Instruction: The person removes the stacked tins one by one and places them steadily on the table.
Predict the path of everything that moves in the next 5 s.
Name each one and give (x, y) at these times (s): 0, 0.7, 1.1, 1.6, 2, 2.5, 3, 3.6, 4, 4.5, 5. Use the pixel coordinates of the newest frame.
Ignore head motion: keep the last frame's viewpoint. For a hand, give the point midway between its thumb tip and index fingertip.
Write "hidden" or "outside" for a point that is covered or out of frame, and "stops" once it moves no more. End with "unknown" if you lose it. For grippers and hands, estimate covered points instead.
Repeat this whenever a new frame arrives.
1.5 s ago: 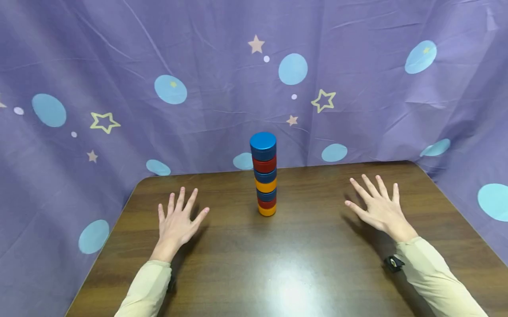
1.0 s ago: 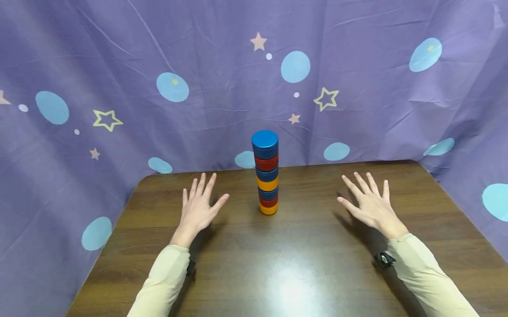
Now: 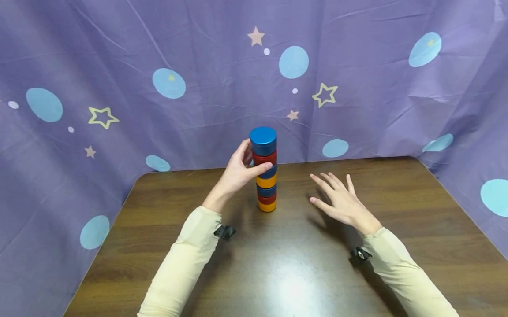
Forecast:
blue round tin: (264, 141) (264, 141) (264, 141) (264, 141) (264, 141) (262, 140) (267, 140) (286, 137) (299, 143) (309, 157) (310, 168)
right hand: (306, 187) (298, 183) (290, 175) (277, 144) (265, 133) (259, 135) (264, 135) (284, 132) (298, 138) (306, 153) (307, 166)

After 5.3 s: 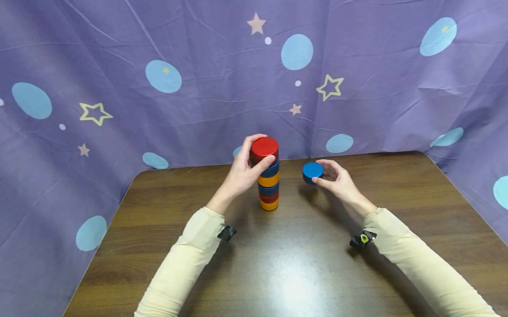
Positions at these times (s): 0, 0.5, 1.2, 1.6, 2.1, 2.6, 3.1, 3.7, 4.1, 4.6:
blue round tin: (313, 173) (311, 177) (300, 178) stops
left hand: (264, 147) (265, 147) (264, 147) (264, 147) (264, 147) (264, 147) (263, 152) (266, 158) stops
right hand: (309, 170) (308, 173) (297, 176) (294, 176) (302, 167) (306, 165) (303, 170) (298, 178) (296, 170) (284, 157)

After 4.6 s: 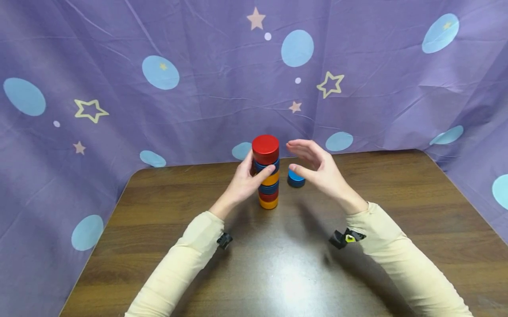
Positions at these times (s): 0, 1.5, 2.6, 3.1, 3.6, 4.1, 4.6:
red round tin: (266, 149) (269, 148) (291, 144) (300, 146) (306, 154) (312, 157) (316, 160)
right hand: (284, 155) (262, 145) (286, 142) (295, 144) (300, 152) (307, 155) (311, 159)

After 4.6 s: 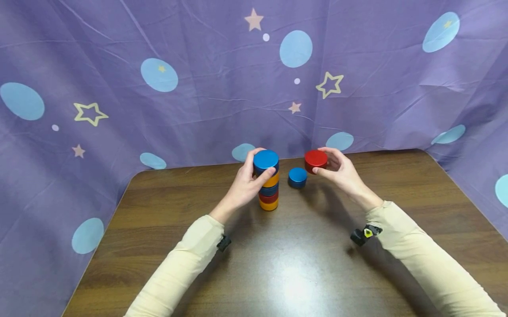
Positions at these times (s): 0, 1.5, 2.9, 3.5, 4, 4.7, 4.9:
red round tin: (316, 161) (315, 175) stops
left hand: (264, 160) (263, 160) (265, 162) (265, 169) stops
right hand: (311, 160) (311, 174) (326, 166) (325, 169) (320, 171) (302, 170) (292, 169)

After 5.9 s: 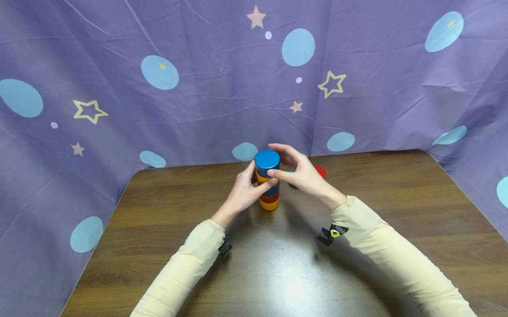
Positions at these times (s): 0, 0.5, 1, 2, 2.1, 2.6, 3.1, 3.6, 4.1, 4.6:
blue round tin: (268, 162) (269, 162) (276, 163) (303, 160) (306, 161) (316, 167) (324, 171) (334, 172) stops
right hand: (263, 159) (264, 161) (272, 160) (299, 158) (301, 159) (311, 165) (319, 168) (330, 170) stops

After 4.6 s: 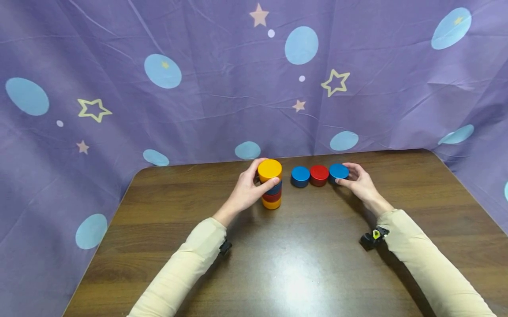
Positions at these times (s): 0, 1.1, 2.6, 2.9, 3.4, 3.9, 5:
right hand: (335, 172) (333, 172) (324, 173) (316, 179) (310, 177) (305, 176) (266, 168)

